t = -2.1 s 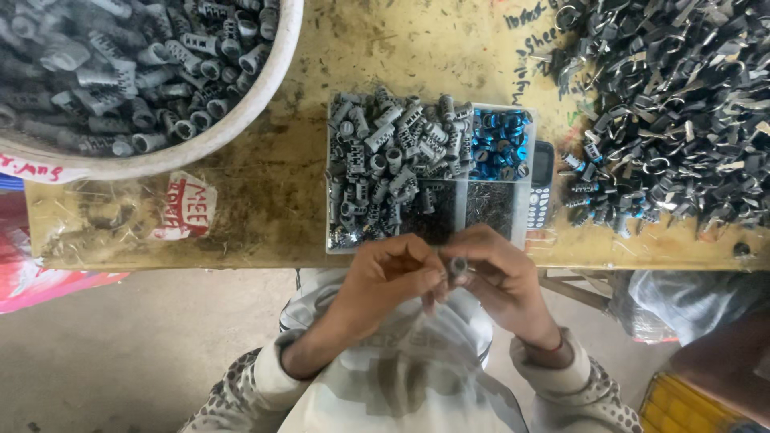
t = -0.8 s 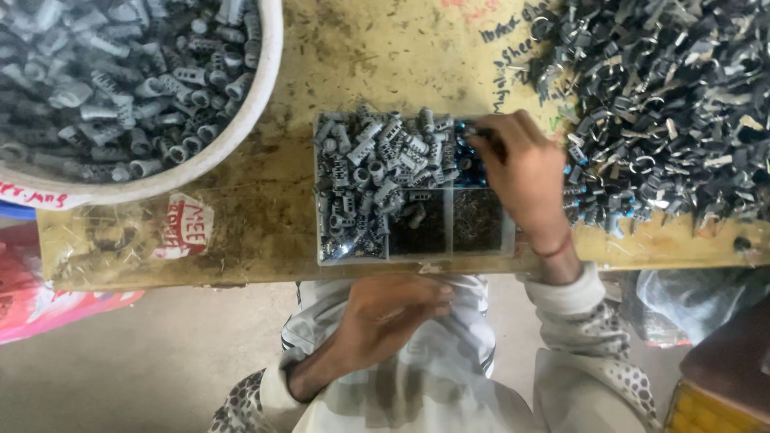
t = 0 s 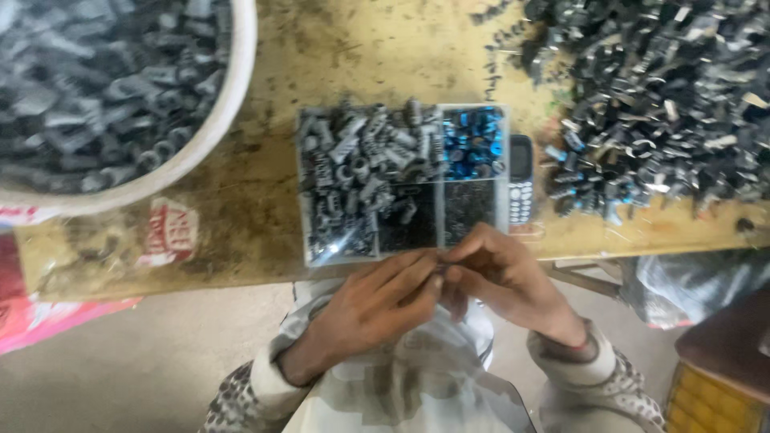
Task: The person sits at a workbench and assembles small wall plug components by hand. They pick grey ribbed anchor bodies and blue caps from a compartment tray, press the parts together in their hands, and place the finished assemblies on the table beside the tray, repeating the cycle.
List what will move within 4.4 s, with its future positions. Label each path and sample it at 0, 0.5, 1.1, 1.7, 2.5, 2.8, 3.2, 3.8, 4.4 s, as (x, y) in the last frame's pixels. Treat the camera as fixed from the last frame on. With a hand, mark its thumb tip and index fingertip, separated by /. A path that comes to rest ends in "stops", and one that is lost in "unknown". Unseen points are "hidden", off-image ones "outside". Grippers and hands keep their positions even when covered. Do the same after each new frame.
grey slotted cylinder body: (438, 274) (425, 294) (429, 292) (432, 296) (433, 307) (433, 310) (422, 308) (441, 310) (462, 312)
blue cap: (443, 268) (433, 296) (440, 291) (443, 295) (444, 308) (443, 310) (432, 310) (469, 312) (465, 311)
bunch of blue-capped cylinders with keys: (584, 186) (584, 186) (584, 186) (588, 206) (568, 207) (678, 189) outside (589, 287) (541, 272)
left hand: (419, 298)/(427, 285) (424, 297)/(425, 276) (434, 298)/(439, 276) (434, 302)/(441, 286) (438, 314)/(446, 294) (436, 316)/(444, 296) (429, 318)/(437, 297) (458, 321)/(469, 295) (457, 318)/(473, 296)
right hand: (453, 275)/(448, 261) (470, 258)/(468, 249) (611, 218)/(606, 192) (592, 220)/(598, 191) (568, 181)/(574, 174) outside/(768, 196) outside (547, 339)/(519, 299) (503, 319)/(459, 273)

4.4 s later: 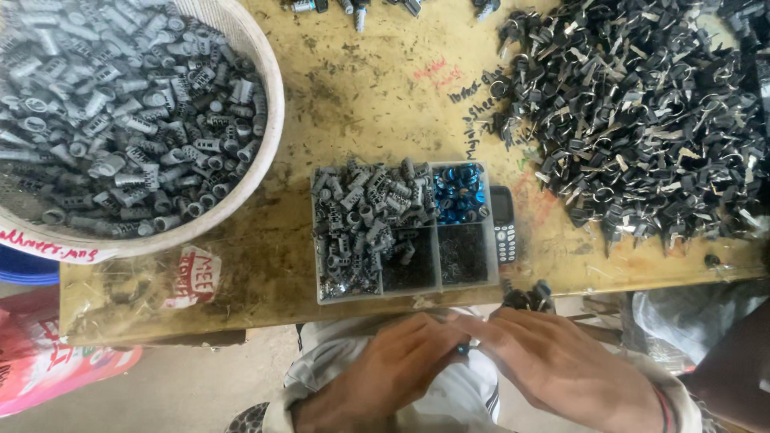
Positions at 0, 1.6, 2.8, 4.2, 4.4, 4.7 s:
left hand: (458, 356)/(471, 331) (239, 288)/(232, 279) (238, 321)/(227, 305) outside outside outside
right hand: (502, 355)/(456, 308) outside (550, 294)/(560, 280) (561, 261)/(556, 255) (565, 262)/(563, 252) (565, 261)/(566, 255)

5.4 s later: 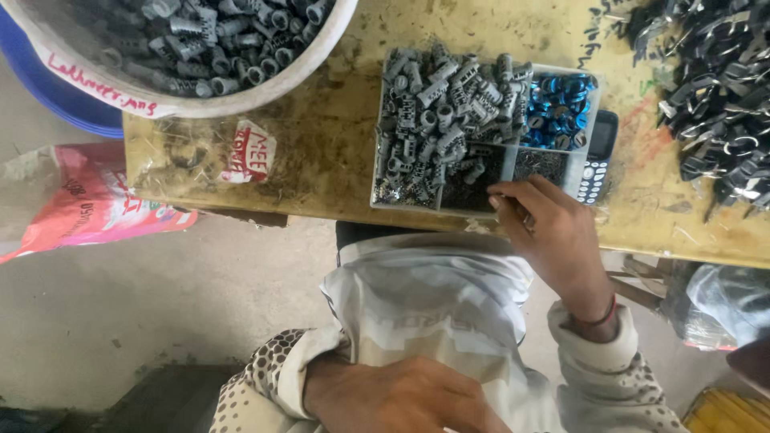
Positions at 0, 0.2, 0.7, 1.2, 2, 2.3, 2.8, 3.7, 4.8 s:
small silver metal insert: hidden hidden hidden hidden hidden hidden hidden (420, 209) (461, 208)
left hand: outside outside outside (423, 241)/(421, 211) (379, 208)/(389, 204) (368, 221)/(382, 205) (385, 210)/(394, 198) (414, 208)/(418, 200) (450, 207)/(456, 202)
right hand: (497, 200)/(496, 190) (501, 204)/(499, 192) (483, 202)/(486, 193) (483, 199)/(488, 193) (492, 202)/(495, 186) (484, 208)/(481, 192) (471, 205)/(469, 176) (451, 194)/(458, 184) (471, 209)/(465, 195)

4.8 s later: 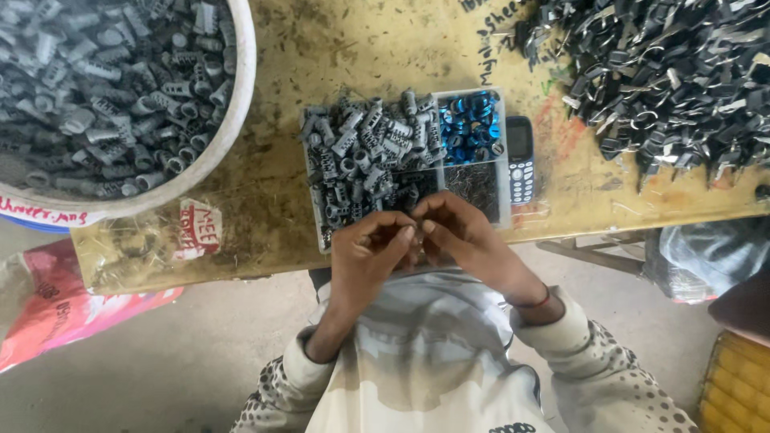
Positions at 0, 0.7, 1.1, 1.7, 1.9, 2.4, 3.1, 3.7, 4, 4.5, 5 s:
grey slotted cylinder body: (412, 198) (412, 198) (412, 198) (412, 198) (412, 198) (412, 198) (432, 245) (437, 256) (432, 259) stops
small silver metal insert: (417, 229) (413, 227) (415, 231) (420, 237) (428, 249) (428, 247) (422, 246) (428, 248) (427, 254) (427, 248) hidden
left hand: (407, 230)/(412, 224) (406, 231)/(408, 219) (408, 235)/(414, 226) (414, 239)/(418, 233) (417, 251)/(426, 244) (419, 267)/(422, 258) (417, 251)/(425, 248) (427, 265)/(423, 263) (425, 267)/(421, 265) (423, 268)/(418, 269) (427, 273)/(428, 258)
right hand: (426, 228)/(419, 215) (450, 206)/(450, 198) (480, 207)/(483, 193) (459, 230)/(459, 223) (441, 267)/(442, 254) (436, 274)/(435, 259) (441, 247)/(449, 229) (451, 257)/(438, 236) (463, 260)/(436, 245) (456, 273)/(434, 255) (483, 139)/(490, 128)

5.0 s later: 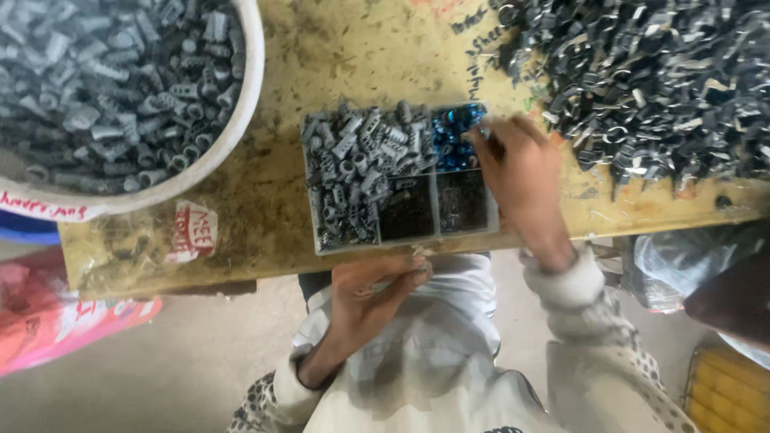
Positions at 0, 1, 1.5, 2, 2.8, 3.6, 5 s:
grey slotted cylinder body: (421, 262) (437, 251) (429, 255) (416, 265) (426, 261) hidden (538, 176)
blue cap: hidden (447, 243) (433, 250) (425, 263) (433, 261) hidden (542, 186)
black-headed keys on a ring: hidden hidden hidden hidden (547, 217) hidden (553, 201)
left hand: (418, 278)/(419, 263) (418, 271)/(430, 258) (408, 280)/(425, 251) (418, 271)/(421, 252) (428, 267)/(436, 246) (424, 280)/(425, 245) (353, 250)/(342, 253)
right hand: (470, 151)/(477, 141) (458, 258)/(444, 236) (441, 256)/(443, 245) (530, 144)/(530, 126) (561, 228)/(553, 209) (509, 245)/(504, 221) (425, 222)/(419, 210)

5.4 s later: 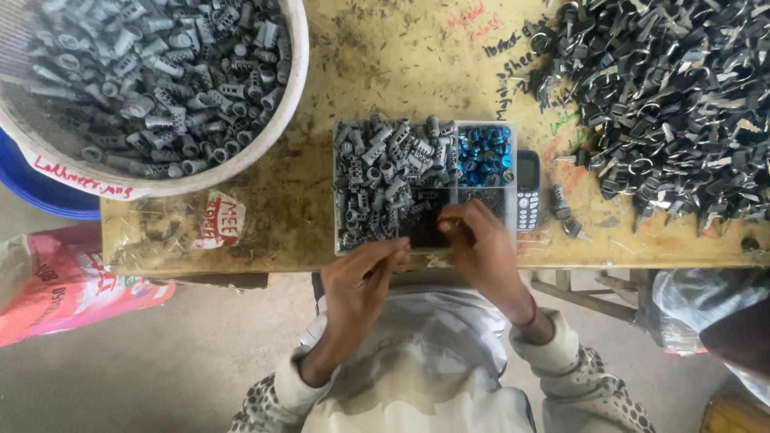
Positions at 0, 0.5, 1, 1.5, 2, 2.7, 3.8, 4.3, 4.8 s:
grey slotted cylinder body: (419, 208) (419, 208) (419, 208) (419, 208) (419, 208) (419, 208) (419, 208) (419, 208) (437, 268)
small silver metal insert: (405, 244) (432, 251) (436, 246) (434, 252) (430, 265) (441, 266) (434, 269) (431, 267) (428, 265)
left hand: (396, 253)/(401, 239) (424, 252)/(425, 242) (426, 252)/(431, 234) (422, 261)/(421, 232) (424, 277)/(430, 273) (433, 270)/(437, 263) (427, 291)/(432, 284) (426, 284)/(428, 284) (422, 282)/(421, 282)
right hand: (447, 228)/(445, 218) (451, 238)/(448, 237) (442, 248)/(445, 240) (439, 256)/(450, 240) (471, 255)/(469, 243) (481, 233)/(478, 227) (441, 290)/(443, 283) (441, 223)/(447, 211) (446, 275)/(444, 257)

